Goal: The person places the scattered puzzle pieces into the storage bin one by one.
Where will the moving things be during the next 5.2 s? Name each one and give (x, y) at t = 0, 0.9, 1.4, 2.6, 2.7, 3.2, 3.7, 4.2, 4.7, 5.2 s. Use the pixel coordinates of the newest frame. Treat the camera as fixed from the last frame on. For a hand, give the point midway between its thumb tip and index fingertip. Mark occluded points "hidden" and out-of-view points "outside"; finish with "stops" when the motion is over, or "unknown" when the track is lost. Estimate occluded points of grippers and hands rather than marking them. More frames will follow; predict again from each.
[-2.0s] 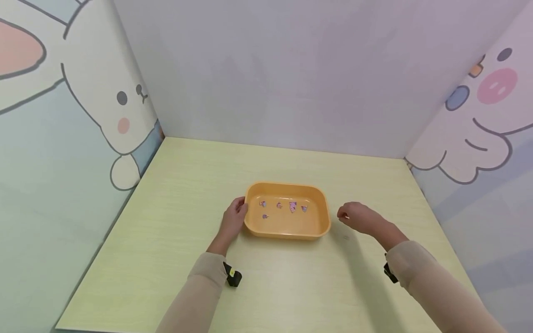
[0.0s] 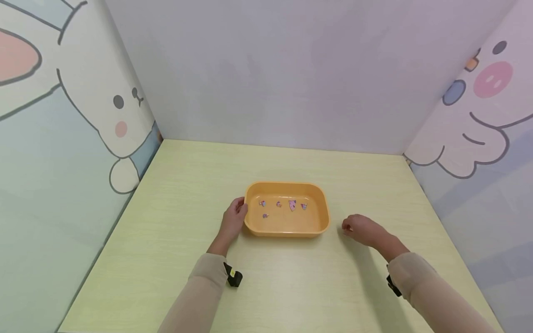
small purple puzzle piece: hidden hidden hidden (344, 215) (342, 215) (328, 208) (309, 206) (292, 208) (280, 212) hidden
right hand: (346, 235) (349, 238) (349, 237) (343, 221) (342, 220) (327, 214) (309, 212) (294, 214) (283, 217) (282, 217)

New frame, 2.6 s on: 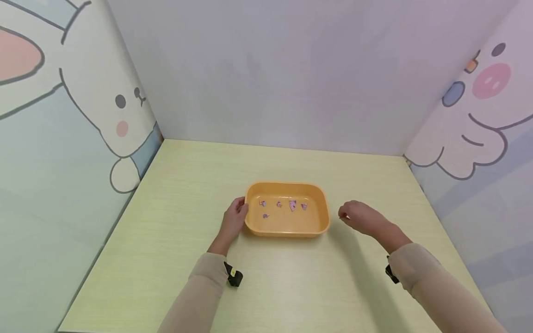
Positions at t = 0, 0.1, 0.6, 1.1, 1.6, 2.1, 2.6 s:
small purple puzzle piece: (344, 216) (342, 215) (328, 208) (309, 206) (293, 208) (281, 212) hidden
right hand: (343, 221) (341, 220) (327, 214) (309, 212) (294, 214) (283, 217) (282, 217)

